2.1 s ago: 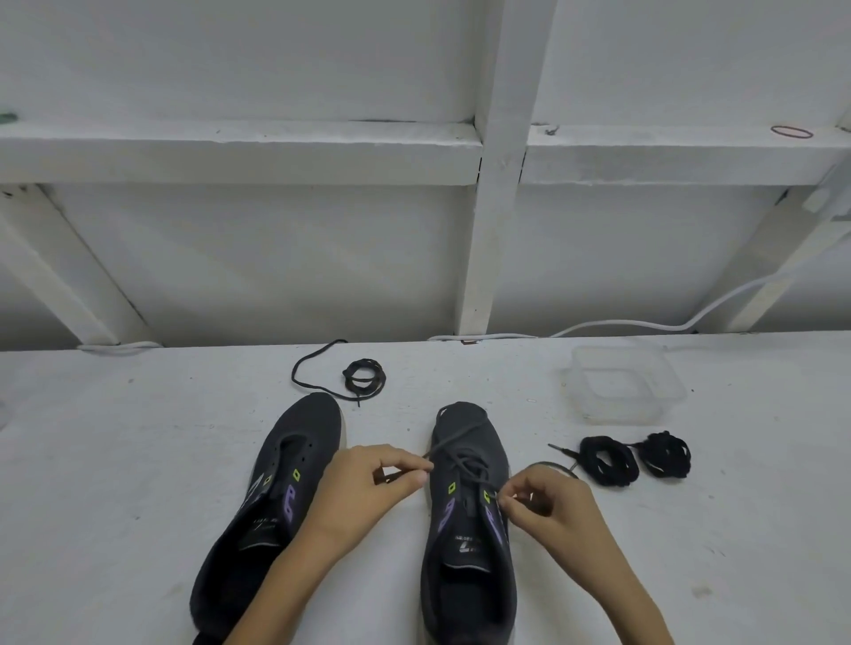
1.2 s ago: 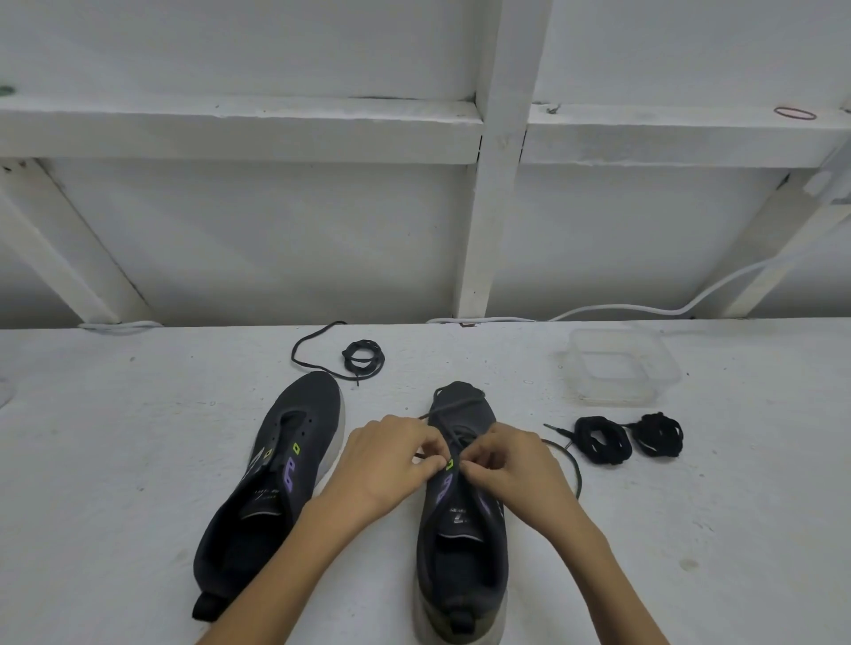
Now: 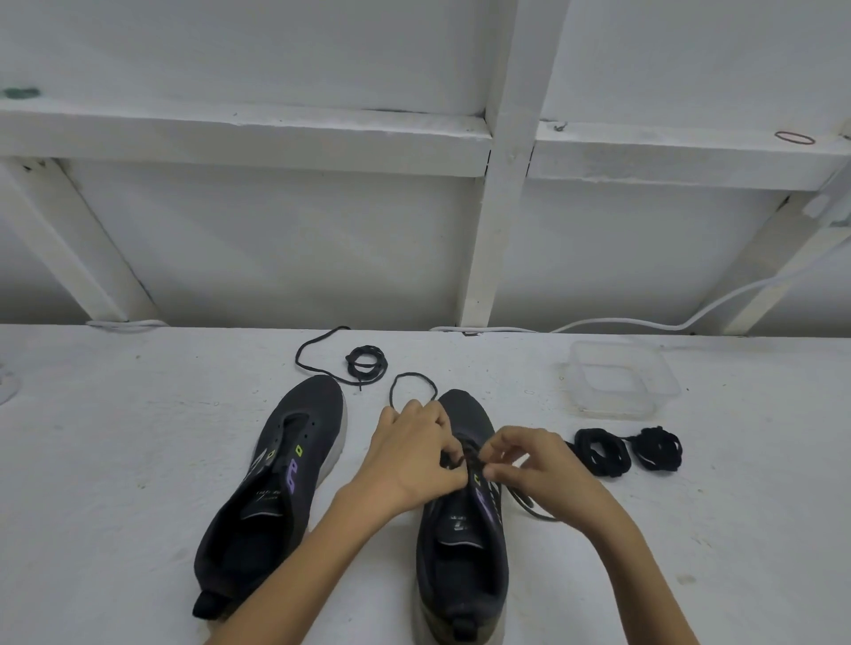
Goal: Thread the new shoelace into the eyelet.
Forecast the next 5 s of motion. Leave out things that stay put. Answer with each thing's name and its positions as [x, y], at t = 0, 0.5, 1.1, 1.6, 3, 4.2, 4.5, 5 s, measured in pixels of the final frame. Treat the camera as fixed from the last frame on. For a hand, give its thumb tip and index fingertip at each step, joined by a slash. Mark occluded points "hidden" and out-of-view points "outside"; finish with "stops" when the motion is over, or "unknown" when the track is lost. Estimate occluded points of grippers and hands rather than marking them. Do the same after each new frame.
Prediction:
dark shoelace: [471, 455] [474, 461] [460, 447] [457, 446] [471, 433] [482, 386] [482, 395] [482, 385]
left hand: [474, 459]/[465, 461] [482, 462]/[475, 457] [461, 451]/[465, 437] [453, 451]/[453, 426] [481, 442]/[491, 443] [487, 415]/[498, 415] [503, 478]/[493, 439] [506, 460]/[495, 437]
right hand: [483, 470]/[479, 466] [473, 477]/[479, 471] [458, 468]/[458, 468] [453, 460]/[455, 454] [468, 418]/[496, 453] [462, 394]/[470, 414] [471, 381]/[481, 397] [475, 362]/[481, 366]

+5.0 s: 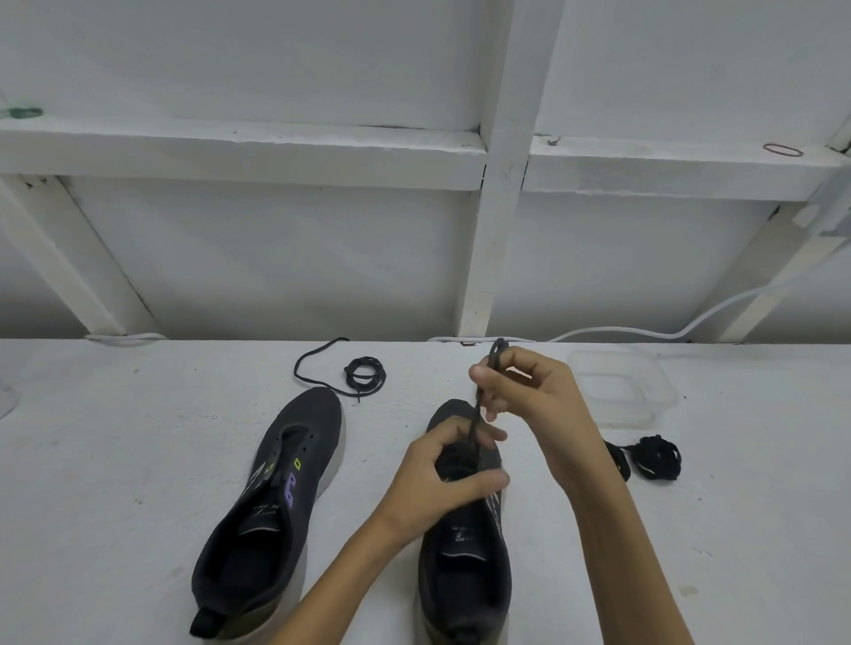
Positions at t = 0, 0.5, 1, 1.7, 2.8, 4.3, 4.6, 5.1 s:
dark shoelace: [480, 396] [462, 478] [480, 487] [486, 489] [456, 464] stops
left hand: [505, 472]/[493, 448] [357, 454]/[361, 435] [513, 435]/[523, 407] [484, 374]/[496, 374] [350, 392]/[373, 389] [442, 476]/[435, 485] [439, 482]/[434, 491] [444, 482]/[443, 490]
right hand: [472, 374]/[478, 378] [574, 531]/[555, 508] [495, 366]/[505, 357] [558, 358]/[545, 350] [485, 499]/[481, 506] [456, 501]/[446, 503] [452, 505]/[448, 509] [446, 507]/[443, 508]

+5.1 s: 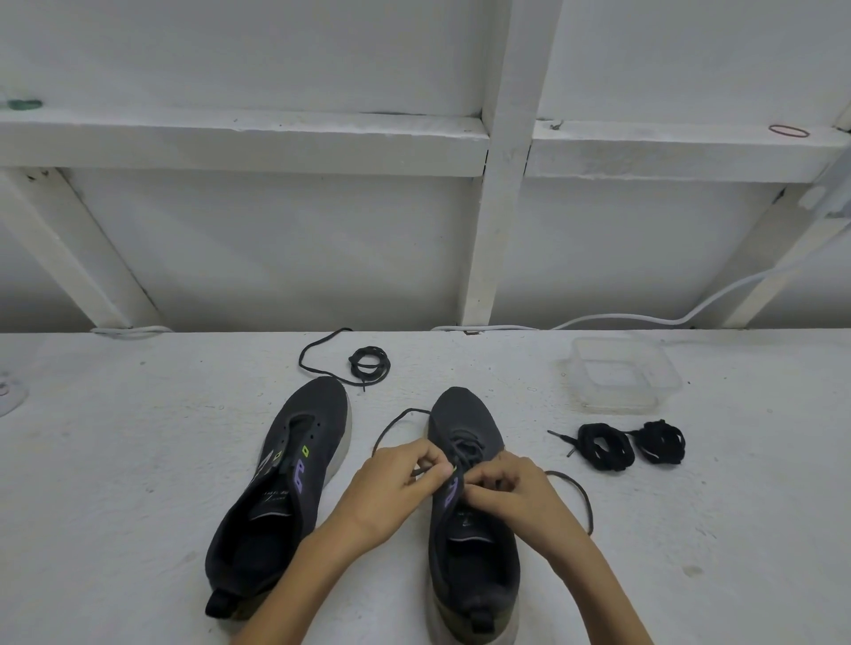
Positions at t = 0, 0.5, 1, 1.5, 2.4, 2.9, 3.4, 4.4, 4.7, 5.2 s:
dark shoelace: [465, 452] [465, 451] [468, 455] [479, 470] [471, 456] [463, 452] [477, 444] [473, 442] [477, 389] [467, 446]
left hand: [450, 466]/[450, 475] [452, 480]/[453, 483] [449, 475]/[466, 462] [486, 480]/[480, 463] [465, 457]/[470, 432] [456, 448]/[447, 408] [497, 479]/[494, 459] [492, 469]/[494, 461] [496, 473]/[493, 463] [450, 403]/[462, 389]
right hand: [453, 491]/[450, 492] [457, 494]/[448, 493] [471, 482]/[473, 488] [495, 492]/[487, 481] [458, 469]/[459, 476] [453, 470]/[450, 463] [471, 413]/[472, 411] [459, 423]/[472, 437] [473, 333]/[478, 349] [518, 378]/[502, 351]

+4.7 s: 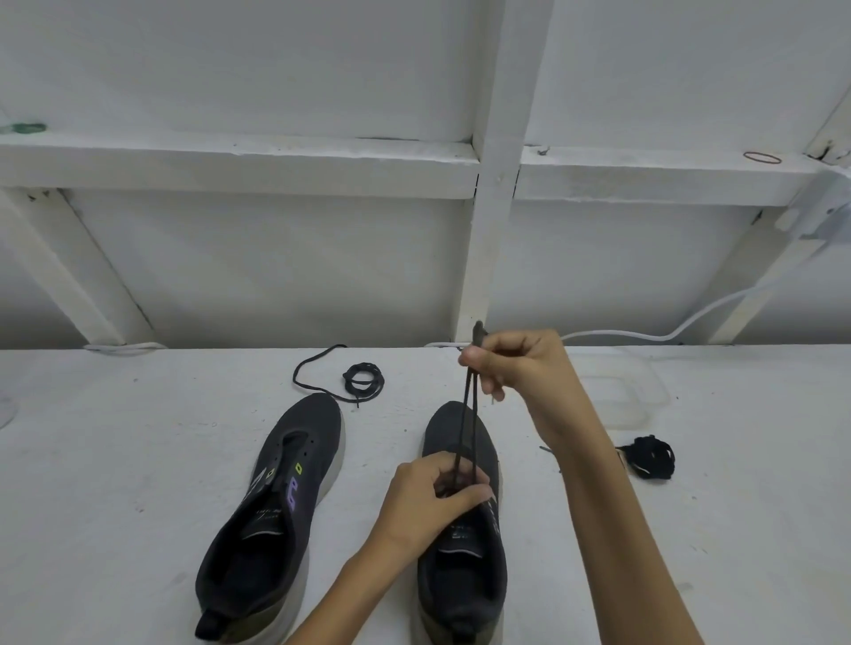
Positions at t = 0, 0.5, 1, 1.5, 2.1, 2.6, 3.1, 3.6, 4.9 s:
dark shoelace: [469, 406] [460, 463] [460, 484] [463, 489] [461, 494] [463, 479] [459, 484] [459, 483] [455, 479]
left hand: [489, 489]/[485, 479] [442, 419]/[455, 405] [396, 423]/[381, 395] [453, 384]/[462, 371] [434, 360]/[441, 354] [413, 394]/[438, 376] [409, 486]/[418, 494] [423, 500]/[431, 508] [444, 514]/[442, 503]
right hand: [465, 351]/[470, 366] [509, 395]/[494, 368] [540, 455]/[541, 452] [498, 401]/[493, 401] [498, 400]/[494, 401] [485, 416]/[487, 412] [494, 521]/[489, 517] [483, 511]/[479, 506] [436, 523]/[437, 511]

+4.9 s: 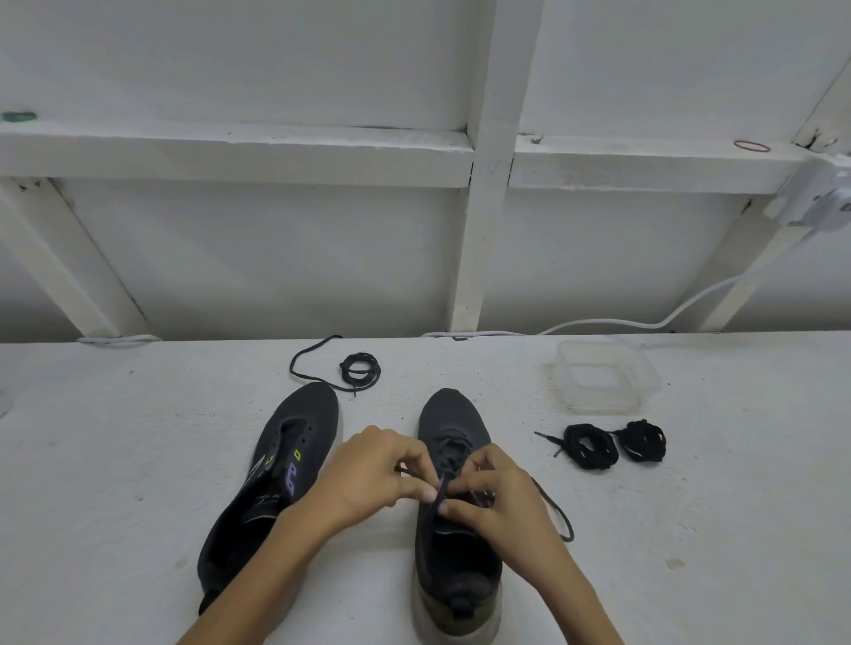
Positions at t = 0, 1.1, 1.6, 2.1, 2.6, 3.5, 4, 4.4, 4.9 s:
dark shoelace: [452, 463] [470, 473] [475, 487] [462, 476] [454, 477] [460, 475] [474, 377] [462, 434] [466, 422]
left hand: [441, 496]/[439, 485] [475, 492]/[471, 483] [482, 507]/[479, 504] [462, 476]/[465, 482] [455, 494]/[450, 455] [496, 498]/[489, 458] [491, 502]/[486, 479] [479, 464]/[485, 466] [494, 497]/[490, 467]
right hand: [434, 505]/[434, 494] [489, 502]/[482, 495] [482, 499]/[477, 496] [477, 507]/[464, 481] [454, 485]/[453, 482] [462, 477]/[462, 478] [497, 231]/[496, 230] [464, 371]/[484, 396] [456, 401]/[465, 412]

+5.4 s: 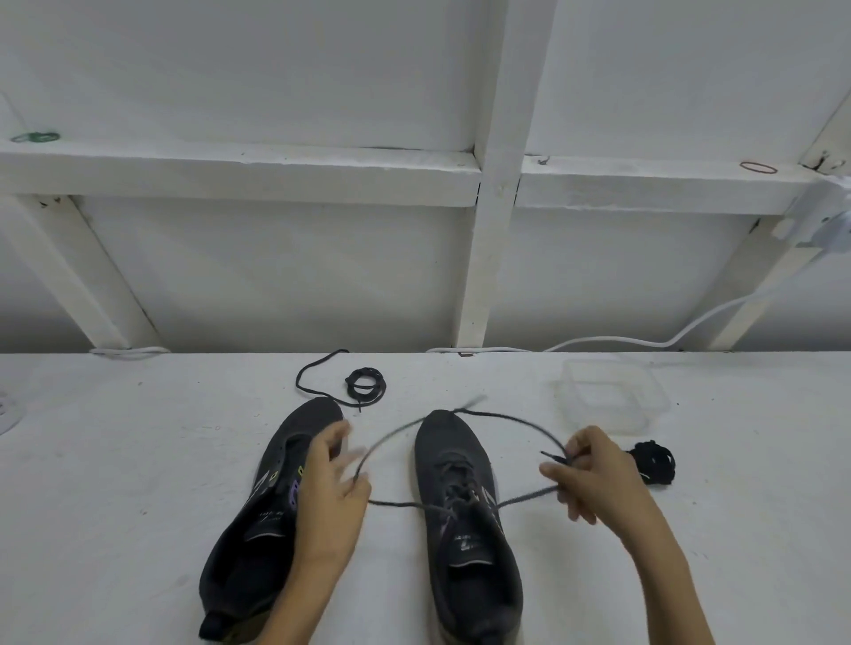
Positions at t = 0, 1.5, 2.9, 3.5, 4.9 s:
left hand: [367, 477]/[356, 424] [432, 465]/[429, 476] [436, 480]/[442, 492] [443, 482]/[442, 482] [440, 482]/[427, 482]
right hand: [542, 467]/[568, 458] [478, 470]/[483, 478] [472, 476]/[473, 490] [475, 491]/[473, 490] [480, 489]/[485, 491]

